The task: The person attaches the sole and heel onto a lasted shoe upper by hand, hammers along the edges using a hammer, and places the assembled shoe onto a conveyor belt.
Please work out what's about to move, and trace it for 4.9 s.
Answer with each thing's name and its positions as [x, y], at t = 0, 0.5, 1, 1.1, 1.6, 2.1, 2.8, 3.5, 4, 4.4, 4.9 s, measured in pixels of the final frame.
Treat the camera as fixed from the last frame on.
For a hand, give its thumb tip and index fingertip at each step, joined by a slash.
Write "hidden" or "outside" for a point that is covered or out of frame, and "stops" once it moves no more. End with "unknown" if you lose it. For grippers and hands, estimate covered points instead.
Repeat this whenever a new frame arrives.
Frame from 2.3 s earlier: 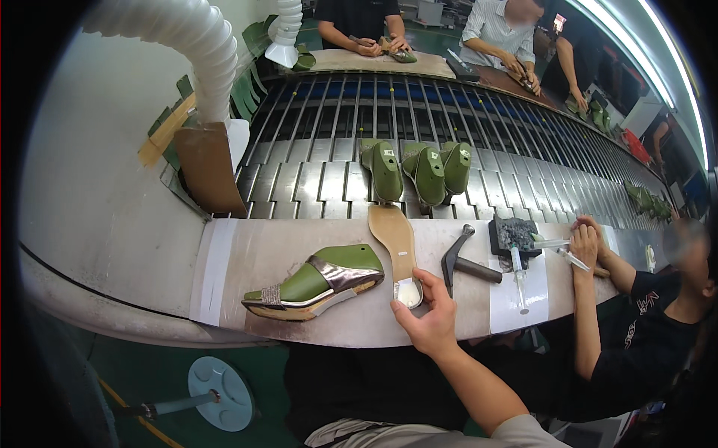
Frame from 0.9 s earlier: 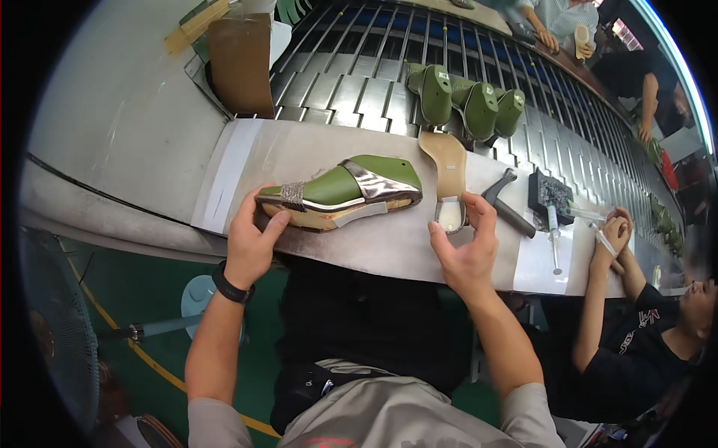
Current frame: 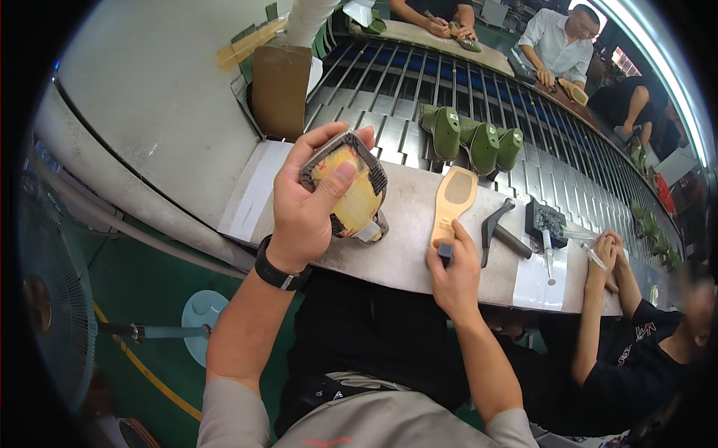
green lasted shoe upper with metallic straps: [350, 193] [381, 209] [400, 227] [416, 214] [415, 212] [421, 227] [415, 253] [432, 236] [436, 219] [439, 239] [391, 261]
tan sole with metallic heel: [451, 211] [448, 303] [447, 304] [440, 292] [430, 261] [431, 261] [453, 265] [478, 223] [479, 218] [436, 275] [380, 293]
left hand: [348, 159]/[344, 124] [377, 161]/[393, 137] [422, 169]/[421, 162] [438, 163]/[439, 146] [438, 247]/[454, 179] [444, 269]/[458, 195] [460, 265]/[479, 197] [460, 142]/[483, 143] [461, 193]/[476, 142] [411, 229]/[436, 209] [381, 235]/[356, 220]
right hand: [436, 252]/[445, 241] [444, 307]/[433, 303] [442, 314]/[420, 307] [436, 307]/[410, 300] [429, 282]/[407, 281] [426, 285]/[408, 287] [452, 286]/[431, 294] [489, 215]/[455, 224] [490, 216]/[460, 225] [444, 286]/[431, 304] [379, 310]/[394, 314]

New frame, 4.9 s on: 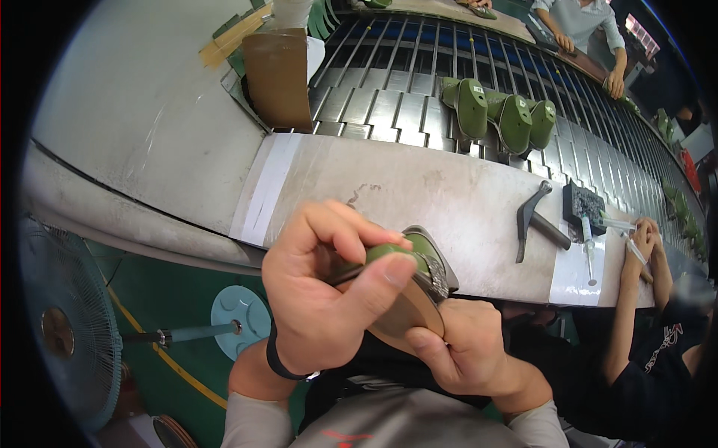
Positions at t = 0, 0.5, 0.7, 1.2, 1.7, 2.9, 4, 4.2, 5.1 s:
green lasted shoe upper with metallic straps: [417, 267] [415, 225] [427, 218] [436, 211] [428, 216] [420, 223] [405, 258] [406, 257] [407, 248]
tan sole with metallic heel: [402, 317] [374, 269] [407, 264] [417, 260] [419, 259] [442, 255] [425, 262] [427, 261] [424, 267]
left hand: [398, 258]/[367, 236] [354, 237]/[342, 224] [374, 258]/[365, 233] [403, 256]/[410, 232] [430, 365]/[434, 354] [477, 210]/[492, 180] [408, 162]/[445, 198] [415, 163]/[447, 198] [442, 209]/[442, 204]
right hand: [403, 330]/[420, 332] [403, 276]/[428, 278] [426, 265]/[438, 261] [438, 263]/[445, 256] [440, 283]/[446, 256] [496, 241]/[505, 222] [430, 244]/[434, 220] [437, 248]/[436, 220] [439, 257]/[431, 226]

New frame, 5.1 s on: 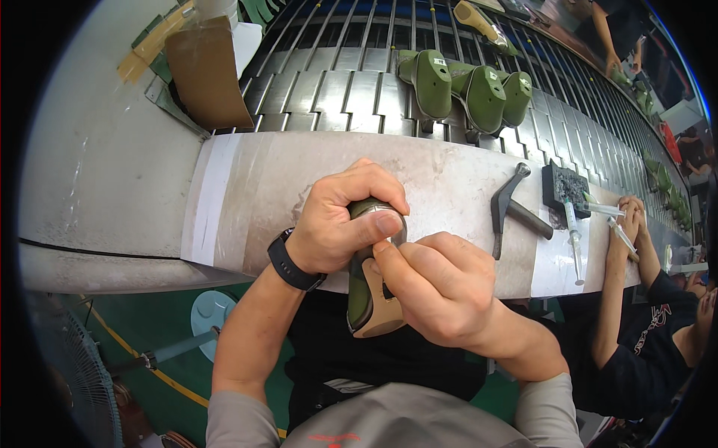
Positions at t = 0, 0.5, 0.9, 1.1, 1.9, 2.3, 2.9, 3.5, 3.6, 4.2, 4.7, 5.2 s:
green lasted shoe upper with metallic straps: [359, 269] [358, 240] [374, 280] [377, 264] [378, 225] [351, 173] [411, 240] [416, 254] [416, 252] [398, 261] [338, 255] [379, 245]
tan sole with metallic heel: [381, 289] [375, 272] [398, 285] [410, 262] [372, 260] [380, 212] [433, 265] [433, 278] [432, 279] [413, 288] [382, 273] [418, 241]
left hand: [398, 218]/[399, 208] [365, 299]/[396, 237] [392, 243]/[410, 203] [402, 170]/[419, 171] [345, 243]/[370, 180] [340, 226]/[327, 148] [389, 303]/[416, 231] [413, 329]/[416, 252] [416, 331]/[419, 255] [401, 324]/[387, 238] [363, 303]/[356, 220] [399, 128]/[410, 150]
right hand: [400, 274]/[385, 243] [389, 285]/[382, 270] [400, 253]/[398, 230] [408, 210]/[412, 188] [414, 290]/[426, 257] [435, 254]/[459, 207] [393, 334]/[424, 285] [387, 344]/[443, 320] [389, 345]/[442, 321] [398, 348]/[443, 312] [379, 295]/[404, 263] [422, 217]/[412, 219]

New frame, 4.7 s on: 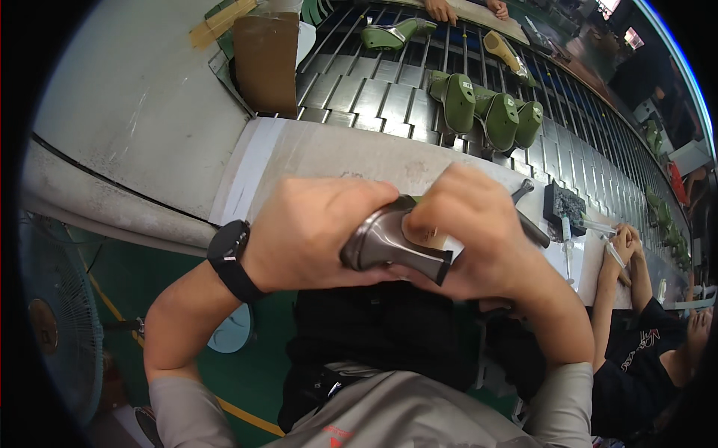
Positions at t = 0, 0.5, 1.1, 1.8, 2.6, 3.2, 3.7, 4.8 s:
green lasted shoe upper with metallic straps: [376, 218] [399, 229] [406, 232] [412, 238] [404, 220] [411, 220] [402, 221] [411, 213]
tan sole with metallic heel: [409, 237] [433, 230] [438, 228] [440, 242] [426, 212] [414, 243] [414, 253] [433, 239]
left hand: [387, 266]/[397, 190] [430, 132]/[435, 153] [447, 153]/[444, 162] [444, 154]/[440, 155] [403, 174]/[388, 144] [403, 270]/[390, 215] [407, 278]/[397, 233] [417, 282]/[411, 234]
right hand: [404, 259]/[429, 229] [438, 210]/[428, 213] [426, 199]/[428, 201] [424, 209]/[426, 196] [424, 195]/[430, 180] [430, 243]/[432, 195] [418, 251]/[419, 212] [442, 240]/[438, 191]

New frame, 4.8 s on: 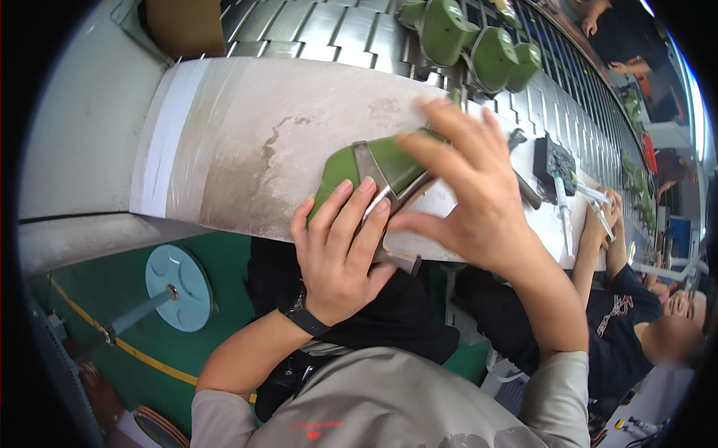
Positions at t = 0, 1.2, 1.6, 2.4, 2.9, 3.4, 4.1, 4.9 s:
green lasted shoe upper with metallic straps: [379, 170] [414, 193] [418, 190] [426, 190] [423, 195] [418, 198] [404, 199] [398, 119]
tan sole with metallic heel: [409, 204] [437, 191] [441, 174] [441, 192] [439, 201] [439, 199] [425, 224] [455, 110]
dark cobbler's hammer: [518, 174] [522, 183] [518, 228] [527, 167] [521, 211] [459, 292] [448, 306] [500, 233]
left hand: [390, 254]/[383, 201] [415, 220]/[440, 125] [408, 225]/[444, 124] [415, 222]/[444, 123] [413, 221]/[441, 125] [422, 226]/[434, 130] [399, 213]/[393, 163] [435, 179]/[403, 28]
right hand: [421, 205]/[420, 144] [501, 167]/[480, 148] [474, 214]/[480, 184] [489, 149]/[482, 133] [482, 206]/[480, 178] [418, 270]/[436, 236] [406, 301]/[414, 267] [478, 218]/[475, 205]

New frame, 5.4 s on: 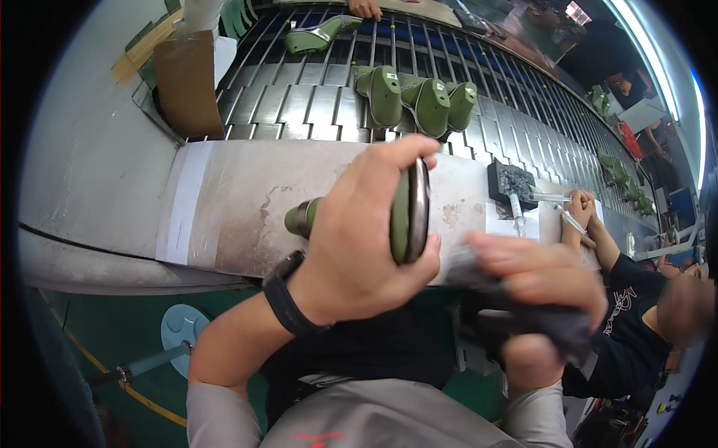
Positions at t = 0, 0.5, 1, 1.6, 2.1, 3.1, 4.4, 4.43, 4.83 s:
green lasted shoe upper with metallic straps: [387, 218] [334, 240] [320, 224] [320, 226] [323, 224] [330, 230] [332, 245] [329, 242] [328, 231]
tan sole with metallic heel: [427, 213] [424, 293] [353, 226] [350, 220] [356, 220] [363, 225] [374, 244] [371, 243] [363, 231]
dark cobbler's hammer: [527, 314] [526, 269] [426, 302] [421, 271] [415, 284] [480, 289] [370, 155] [369, 155] [389, 161]
left hand: [434, 236]/[430, 142] [418, 272]/[441, 203] [368, 281]/[342, 252] [367, 292]/[348, 267] [356, 279]/[354, 267] [380, 299]/[357, 276] [375, 310]/[373, 292] [374, 308]/[371, 290] [368, 289]/[364, 274]
right hand: [511, 369]/[517, 271] [495, 330]/[496, 240] [406, 293]/[397, 278] [406, 276]/[397, 253] [382, 299]/[382, 270] [559, 243]/[515, 228] [347, 154]/[364, 169] [343, 156]/[360, 168] [354, 165]/[362, 179]

